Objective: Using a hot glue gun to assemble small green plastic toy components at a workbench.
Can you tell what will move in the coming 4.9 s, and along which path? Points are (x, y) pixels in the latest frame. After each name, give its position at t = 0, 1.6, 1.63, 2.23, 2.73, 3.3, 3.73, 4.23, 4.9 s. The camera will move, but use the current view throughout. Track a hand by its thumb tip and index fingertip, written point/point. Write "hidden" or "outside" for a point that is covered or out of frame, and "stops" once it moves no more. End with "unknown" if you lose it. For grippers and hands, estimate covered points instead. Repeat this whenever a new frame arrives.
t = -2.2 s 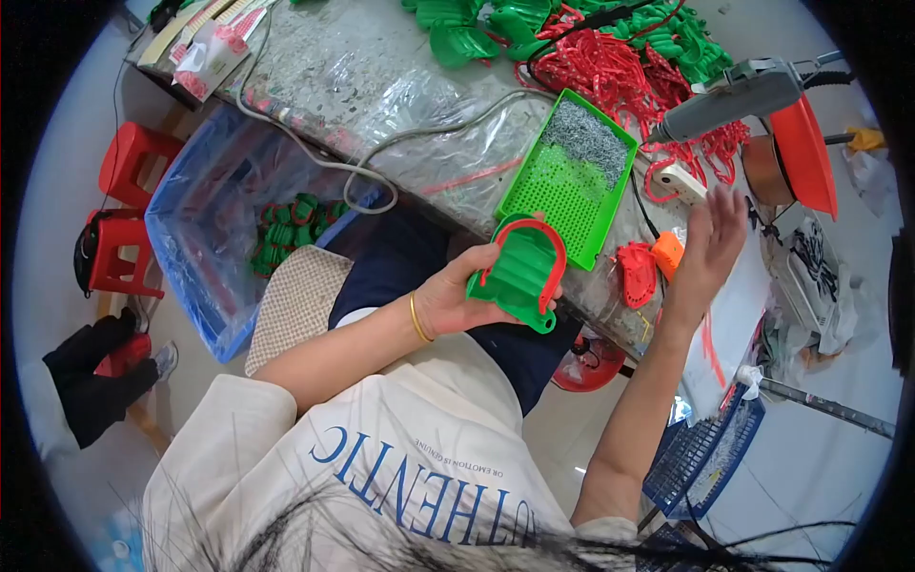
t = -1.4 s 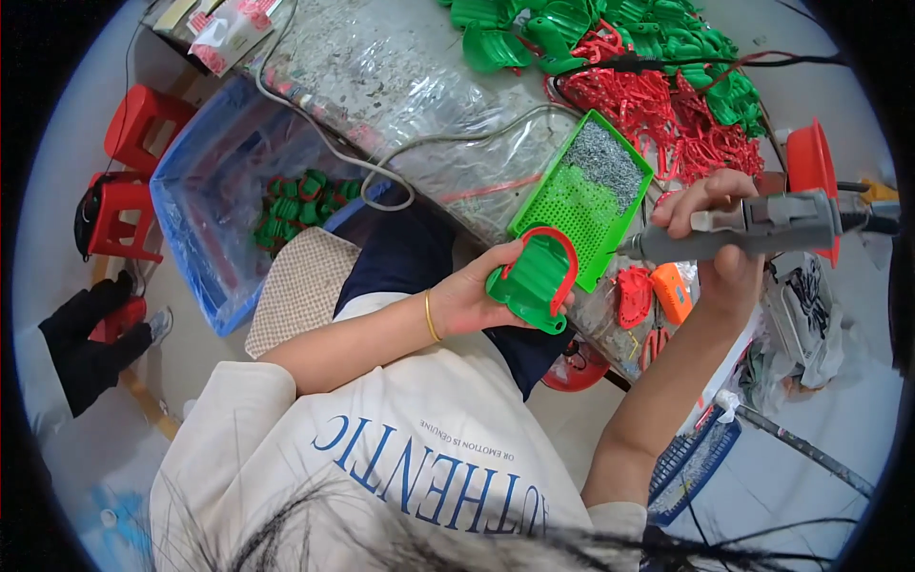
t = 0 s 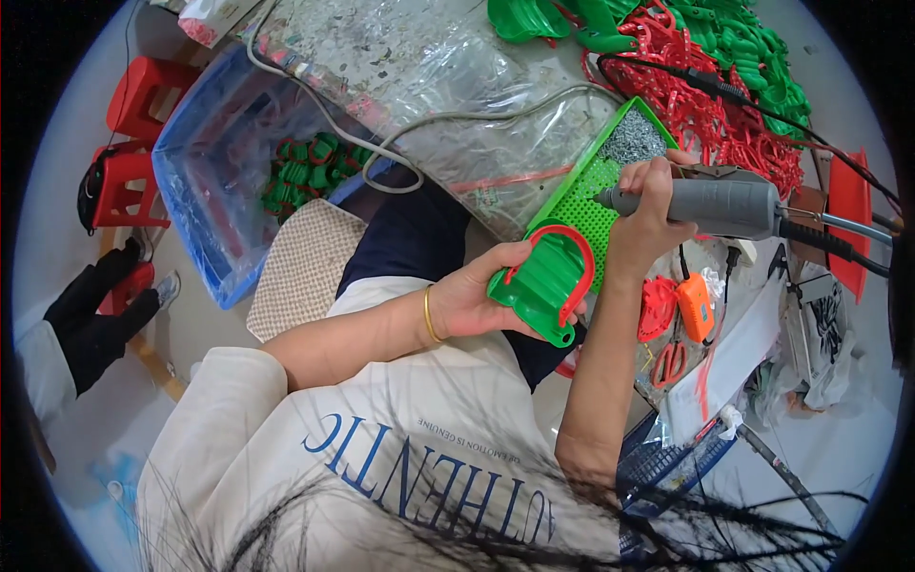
gray electric screwdriver: (701, 204) (726, 260) (725, 261) (709, 309) (716, 220) (671, 186) (685, 194) (720, 278) (703, 308)
green toy jaw with red rim: (545, 283) (543, 276) (543, 277) (543, 283) (535, 271) (536, 278) (535, 271) (529, 229) (529, 228)
left hand: (528, 238)/(577, 264) (526, 235)/(569, 248) (526, 235)/(569, 248) (532, 253)/(573, 240) (515, 221)/(566, 244) (518, 227)/(569, 253) (515, 221)/(567, 247) (501, 184)/(551, 196) (501, 180)/(554, 193)
right hand: (657, 160)/(667, 149) (685, 204)/(700, 183) (685, 204)/(700, 183) (680, 240)/(700, 225) (673, 170)/(692, 154) (631, 148)/(642, 143) (640, 149)/(656, 142) (683, 227)/(702, 187) (660, 253)/(679, 220)

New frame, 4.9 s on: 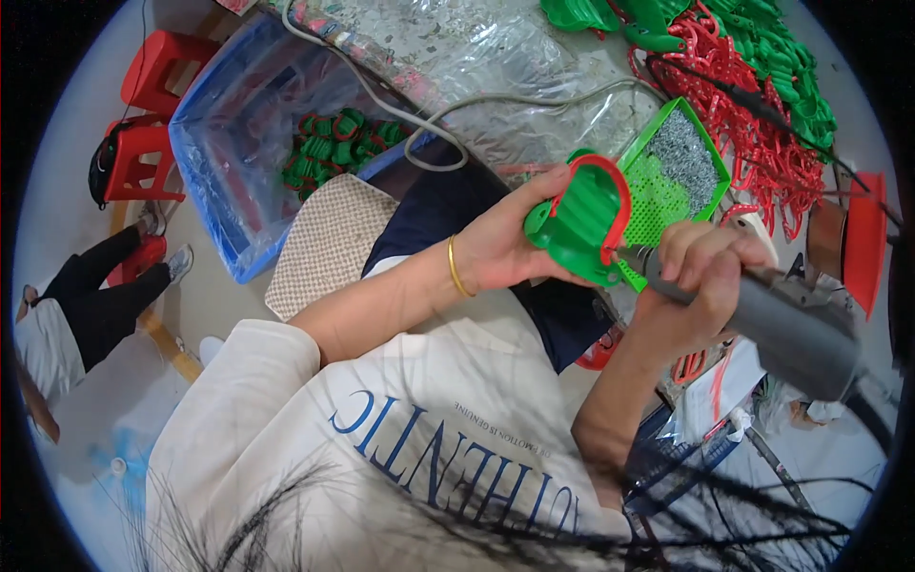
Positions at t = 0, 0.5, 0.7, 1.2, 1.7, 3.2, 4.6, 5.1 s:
gray electric screwdriver: (753, 310) (763, 218) (731, 198) (718, 194) (739, 213) (717, 267) (826, 247) (848, 242)
green toy jaw with red rim: (580, 219) (567, 199) (561, 194) (556, 196) (557, 194) (563, 247) hidden hidden
left hand: (559, 169)/(605, 186) (543, 157)/(593, 173) (532, 150)/(589, 176) (526, 148)/(580, 174) (530, 149)/(585, 168) (558, 184)/(598, 201) (313, 132)/(316, 133) (319, 69)/(316, 56)
right hand: (717, 256)/(735, 228) (724, 170)/(741, 157) (692, 153)/(704, 147) (681, 152)/(692, 148) (703, 161)/(719, 153) (651, 222)/(675, 185) (777, 226)/(827, 189) (789, 277)/(823, 258)

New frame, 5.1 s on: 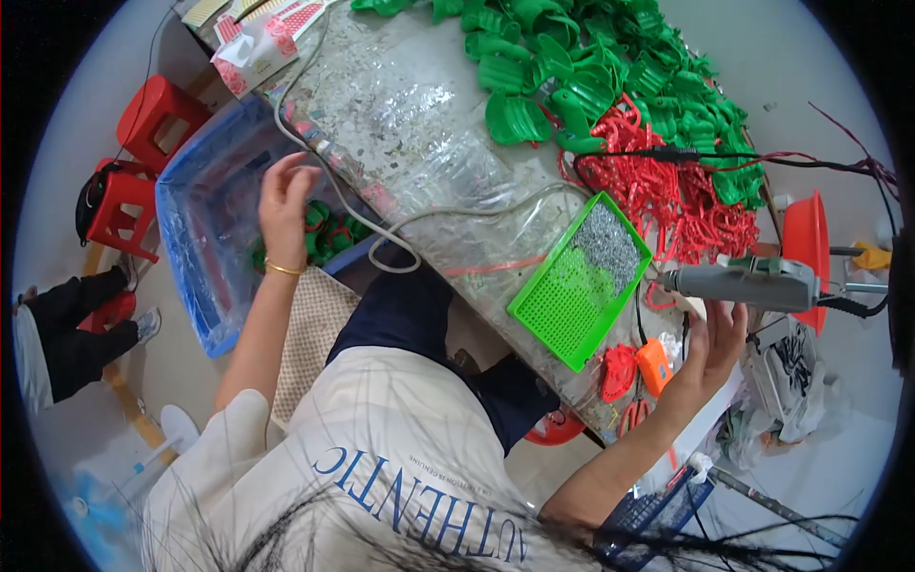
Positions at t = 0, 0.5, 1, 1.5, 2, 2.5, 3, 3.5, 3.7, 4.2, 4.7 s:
green plastic toy jaw: (516, 119) (521, 119) (470, 297) (494, 347) (506, 332) (543, 353) (539, 341) (533, 344) (529, 341) stops
red U-shaped teeth strip: hidden hidden hidden (644, 209) (612, 261) (552, 344) (556, 304) (548, 307) (545, 307) (554, 310) (556, 313)
left hand: (303, 171)/(300, 157) (514, 106)/(507, 86) (481, 267)/(493, 250) (489, 336)/(505, 337) (465, 282)/(523, 291) (514, 312)/(548, 321) (532, 327)/(551, 306) (522, 327)/(541, 299) (520, 336)/(539, 299) (518, 343)/(535, 287) (528, 358)/(540, 289)
right hand: (703, 325)/(737, 299) (624, 337)/(633, 314) (679, 287)/(678, 279) (626, 205)/(637, 206) (739, 257)/(742, 252) (598, 339)/(603, 333) (585, 326)/(591, 317) (567, 334)/(570, 329) (565, 332)/(568, 327) stops

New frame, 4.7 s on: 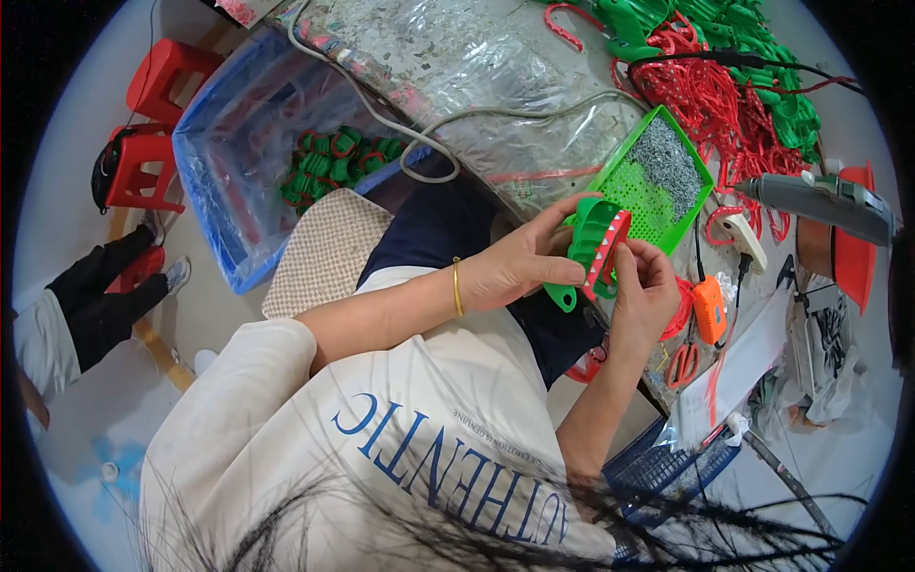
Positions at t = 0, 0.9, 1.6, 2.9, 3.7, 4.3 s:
gray electric screwdriver: (825, 203) (825, 203) (825, 203) (798, 249) (722, 213) (750, 239)
green plastic toy jaw: (588, 252) (579, 257) (575, 255) (571, 292) (574, 285) (574, 284)
red U-shaped teeth strip: (615, 229) (604, 226) (603, 225) (603, 249) stops
left hand: (585, 275)/(596, 200) (586, 284)/(593, 202) (586, 275)/(594, 199) (560, 254)/(604, 273) (562, 248)/(603, 278) (566, 247)/(603, 274)
right hand: (621, 247)/(624, 243) (616, 247)/(617, 246) (614, 252)/(620, 249) (771, 218)/(765, 190) (686, 172)/(694, 172) (727, 193)/(732, 190)

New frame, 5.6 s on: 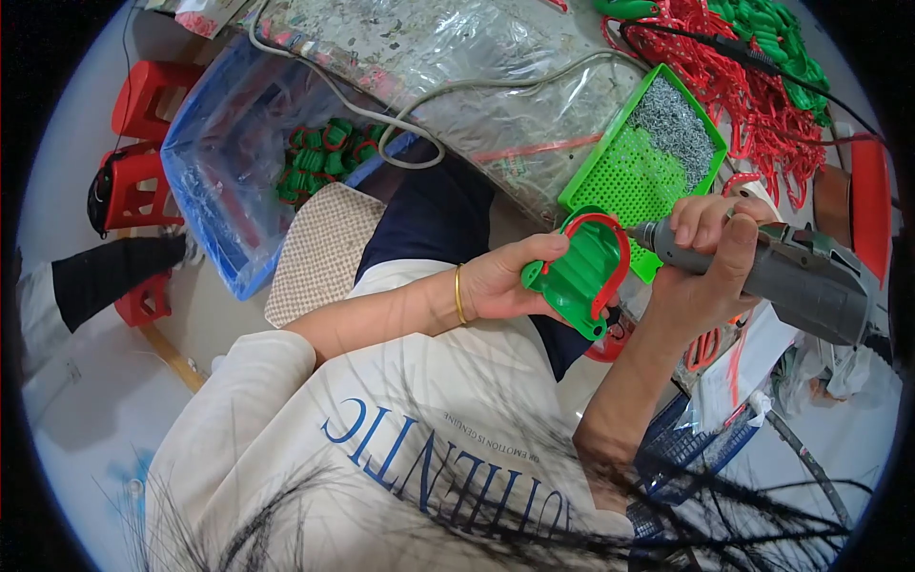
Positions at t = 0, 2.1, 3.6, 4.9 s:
gray electric screwdriver: (765, 272) (755, 344) (745, 154) (682, 242)
green plastic toy jaw: (578, 275) (552, 233) (539, 219) (546, 233)
red U-shaped teeth strip: (606, 222) (577, 174) (563, 166) (567, 173)
left hand: (563, 235)/(609, 250) (524, 184)/(592, 208) (510, 173)/(576, 194) (516, 175)/(580, 196)
right hand: (741, 219)/(741, 200) (770, 284)/(762, 230) (705, 107)/(712, 107) (751, 178)/(719, 140)

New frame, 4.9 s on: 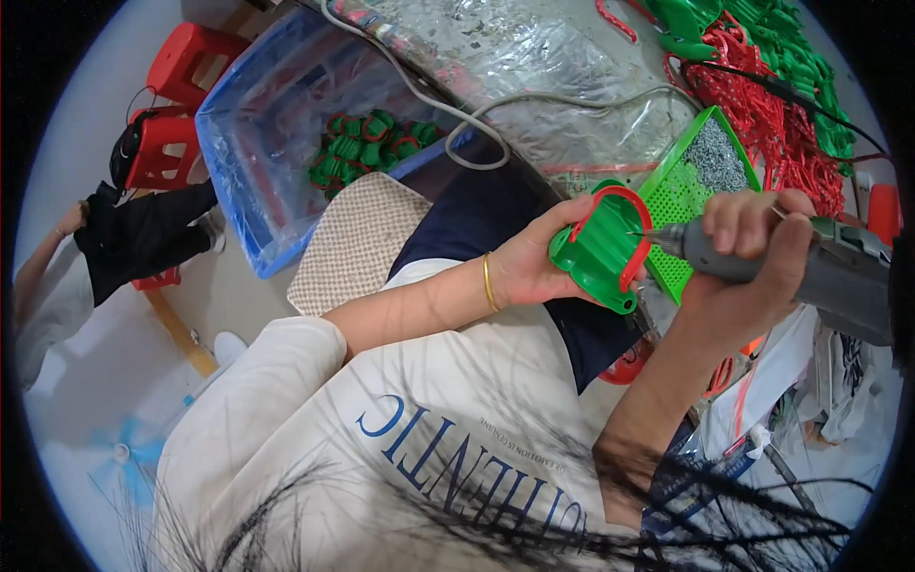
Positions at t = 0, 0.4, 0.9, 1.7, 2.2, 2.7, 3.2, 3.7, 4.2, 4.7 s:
gray electric screwdriver: (793, 263) (737, 361) (665, 372) hidden (890, 243) hidden hidden hidden hidden hidden
green plastic toy jaw: (602, 249) (600, 261) (600, 271) (353, 150) hidden hidden hidden hidden hidden hidden
red U-shaped teeth strip: (628, 196) (627, 205) (629, 213) (351, 123) hidden hidden hidden hidden hidden hidden
green plastic toy jaw: (683, 30) (683, 30) (683, 30) (683, 30) (683, 30) (683, 30) (687, 24) (612, 24) (575, 110) (514, 118)
red U-shaped teeth strip: (613, 16) (613, 16) (613, 16) (613, 16) (613, 16) (613, 16) (613, 16) (613, 16) (613, 16) outside
left hand: (583, 190)/(635, 219) (590, 202)/(632, 219) (595, 210)/(632, 231) (316, 133)/(356, 128) (412, 149)/(413, 145) (566, 149)/(578, 146) (672, 26)/outside (579, 23)/(586, 6) (505, 72)/(545, 62) (457, 65)/(536, 71)
right hand: (800, 224)/(778, 190) (745, 231)/(731, 191) (731, 260)/(719, 216) (860, 252)/(844, 210) (840, 262)/(856, 232) (839, 292)/(862, 280) (759, 279)/(764, 261) (691, 231)/(692, 208) (598, 106)/(594, 84) (580, 21)/(590, 6)

